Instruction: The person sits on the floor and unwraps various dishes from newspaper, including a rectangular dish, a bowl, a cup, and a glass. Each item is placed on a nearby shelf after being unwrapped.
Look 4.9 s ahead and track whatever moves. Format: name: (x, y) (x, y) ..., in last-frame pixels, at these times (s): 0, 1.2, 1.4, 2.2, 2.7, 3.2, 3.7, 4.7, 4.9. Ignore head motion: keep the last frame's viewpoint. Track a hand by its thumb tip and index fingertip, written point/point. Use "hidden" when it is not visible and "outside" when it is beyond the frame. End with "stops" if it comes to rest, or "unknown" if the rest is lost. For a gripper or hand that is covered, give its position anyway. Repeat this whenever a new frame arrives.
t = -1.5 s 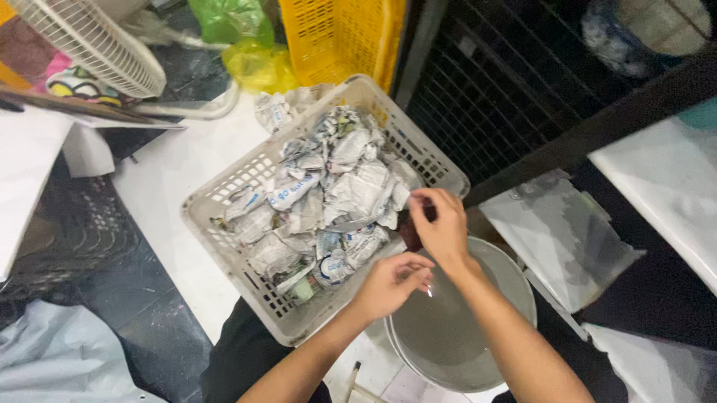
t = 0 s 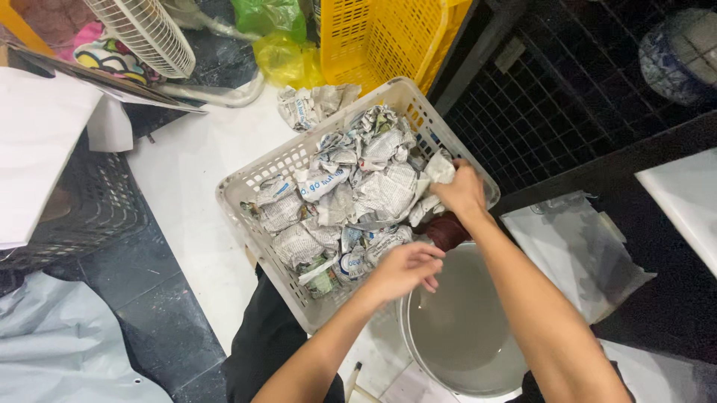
pale green rectangular divided dish: hidden hidden hidden hidden hidden hidden (418, 353) (431, 361) (434, 363)
newspaper sheet with blue headline: (432, 185) (463, 398) (450, 399) (465, 375) (473, 348) (445, 347) (498, 319) (461, 329) (455, 341)
left hand: (438, 265)/(443, 258) (436, 369)/(429, 345) (429, 365)/(426, 347) outside/(445, 355) (450, 394)/(440, 351) (425, 362)/(432, 343) (409, 347)/(422, 337) (415, 347)/(429, 335) (421, 361)/(430, 338)
right hand: (432, 186)/(455, 162) outside/(511, 368) outside/(485, 387) (495, 358)/(477, 351) outside/(475, 376) outside/(457, 380) (508, 365)/(491, 347) (479, 398)/(460, 364) (475, 402)/(463, 360)

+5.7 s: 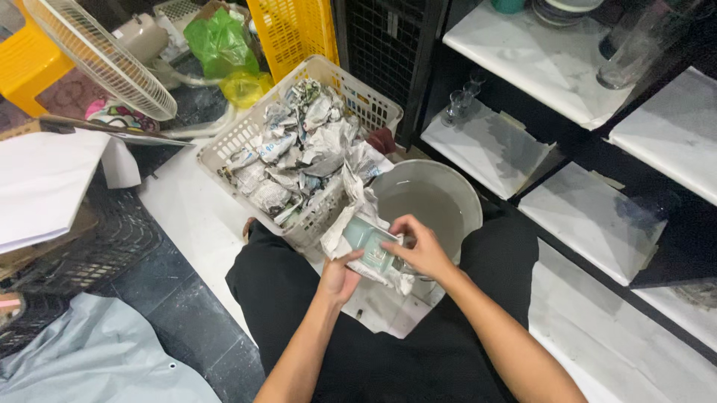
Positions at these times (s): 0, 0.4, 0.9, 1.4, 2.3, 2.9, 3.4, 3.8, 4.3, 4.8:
pale green rectangular divided dish: (370, 243) (375, 248) (384, 241) (395, 271) (420, 201) (402, 147) (389, 174) (403, 151) (412, 172) (407, 164)
newspaper sheet with blue headline: (354, 222) (355, 219) (356, 215) (359, 245) (358, 224) (325, 137) (342, 128) (352, 130) (337, 153) (341, 168)
left hand: (361, 253)/(356, 228) (363, 258)/(356, 230) (344, 271)/(322, 204) (350, 276)/(350, 253) (351, 268)/(350, 248) (328, 180)/(316, 162) (343, 160)/(332, 147) (304, 146)/(325, 143) (267, 135)/(316, 116) (280, 136)/(331, 150)
right hand: (385, 245)/(391, 231) (387, 240)/(387, 236) (400, 234)/(397, 232) (404, 256)/(397, 253) (437, 207)/(423, 208) (408, 171)/(400, 158) (385, 182)/(377, 169) (397, 159)/(396, 147) (410, 180)/(405, 171) (408, 172)/(405, 168)

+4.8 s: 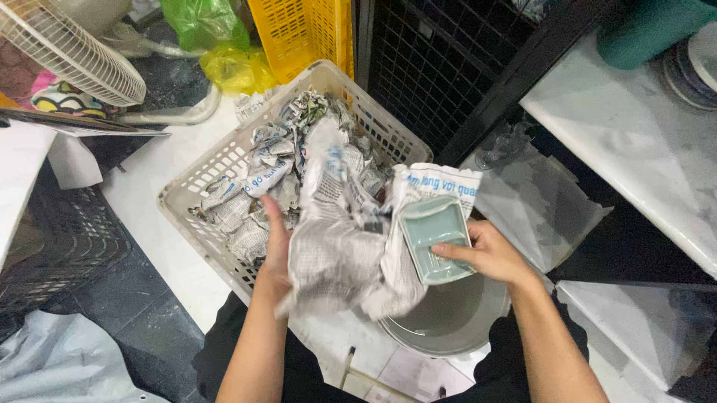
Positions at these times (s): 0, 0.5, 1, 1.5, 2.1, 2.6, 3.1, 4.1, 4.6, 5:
pale green rectangular divided dish: (437, 240) (428, 282) (445, 238) (460, 231) (468, 230) (473, 244) (492, 263) (453, 229) (410, 257) (424, 233)
newspaper sheet with blue headline: (353, 241) (377, 280) (349, 240) (354, 231) (361, 249) (363, 267) (365, 290) (378, 248) (361, 230) (375, 243)
left hand: (274, 203)/(340, 208) (377, 286)/(389, 275) (349, 243)/(359, 219) (337, 241)/(342, 229) (325, 233)/(327, 215) (337, 249)/(343, 227) (254, 239)/(318, 243) (384, 260)/(383, 239) (379, 246)/(371, 225) (362, 253)/(370, 238)
right hand: (438, 253)/(433, 242) (435, 293)/(424, 279) (444, 246)/(426, 219) (456, 243)/(451, 217) (462, 239)/(454, 219) (476, 255)/(461, 224) (494, 275)/(474, 232) (448, 238)/(440, 231) (406, 270)/(397, 244) (417, 246)/(409, 225)

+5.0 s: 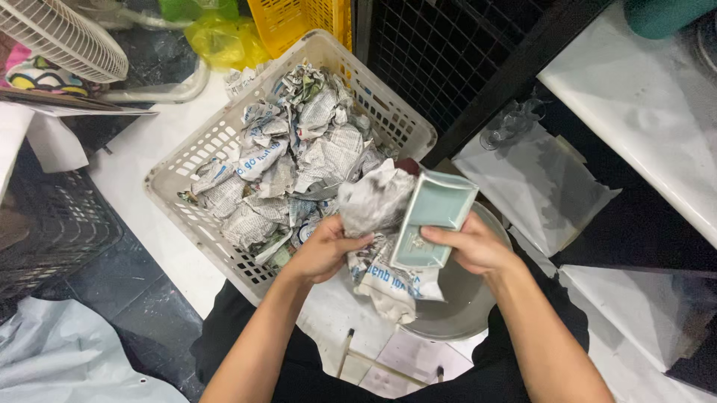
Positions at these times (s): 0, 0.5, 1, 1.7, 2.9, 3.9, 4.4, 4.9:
pale green rectangular divided dish: (434, 219) (472, 263) (435, 249) (454, 221) (429, 212) (409, 265) (443, 224) (444, 220)
newspaper sheet with blue headline: (381, 229) (378, 269) (369, 241) (382, 222) (370, 219) (370, 275) (364, 137) (366, 123)
left hand: (367, 240)/(375, 224) (338, 257)/(366, 261) (347, 221)/(360, 187) (366, 259)/(346, 173) (373, 243)/(372, 215) (383, 276)/(403, 240) (355, 140)/(353, 126) (390, 145)/(381, 140)
right hand: (426, 233)/(418, 211) (472, 276)/(420, 229) (437, 264)/(420, 231) (449, 232)/(424, 198) (423, 224)/(415, 208) (418, 278)/(411, 271) (445, 229)/(432, 219) (454, 234)/(443, 223)

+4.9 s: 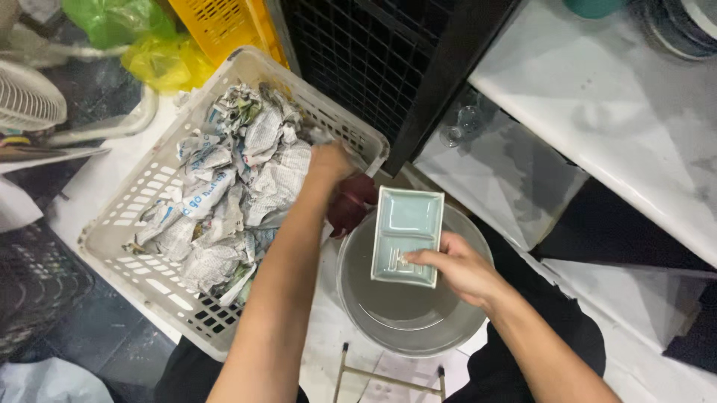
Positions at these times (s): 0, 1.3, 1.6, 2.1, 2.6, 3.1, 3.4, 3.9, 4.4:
pale green rectangular divided dish: (408, 236) (497, 200) (498, 204) (532, 205) (558, 190) stops
left hand: (350, 158)/(341, 154) (506, 196)/(488, 192) (507, 196)/(501, 188) (520, 199)/(515, 191) (288, 245)/(289, 228) (277, 249)/(274, 237) (277, 251)/(268, 236) (281, 254)/(271, 240) (289, 249)/(277, 241)
right hand: (411, 258)/(402, 245) (508, 205)/(502, 199) (528, 205)/(532, 195) (523, 217)/(523, 200) (382, 224)/(380, 214) (343, 185)/(343, 179) (349, 165)/(354, 159) (348, 165)/(352, 154) (352, 171)/(350, 164)

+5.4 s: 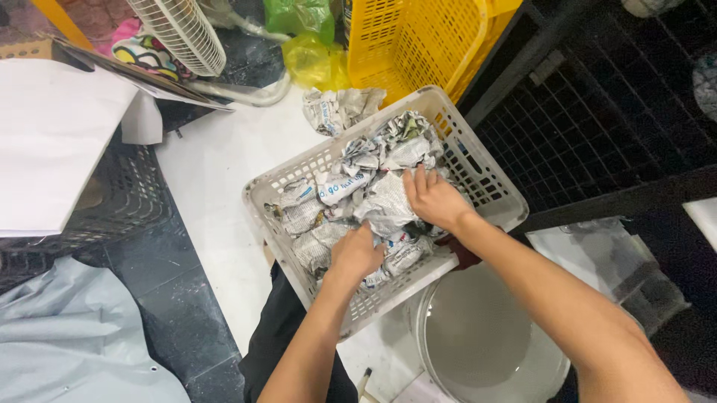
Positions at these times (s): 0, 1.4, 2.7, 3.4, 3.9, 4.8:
newspaper-wrapped bowl: (389, 204) outside outside outside outside outside
left hand: (384, 246)/(366, 229) outside/(464, 396) outside outside outside/(458, 402) outside
right hand: (420, 191)/(412, 167) outside outside/(554, 378) (550, 395)/(565, 382) (543, 399)/(559, 402) outside

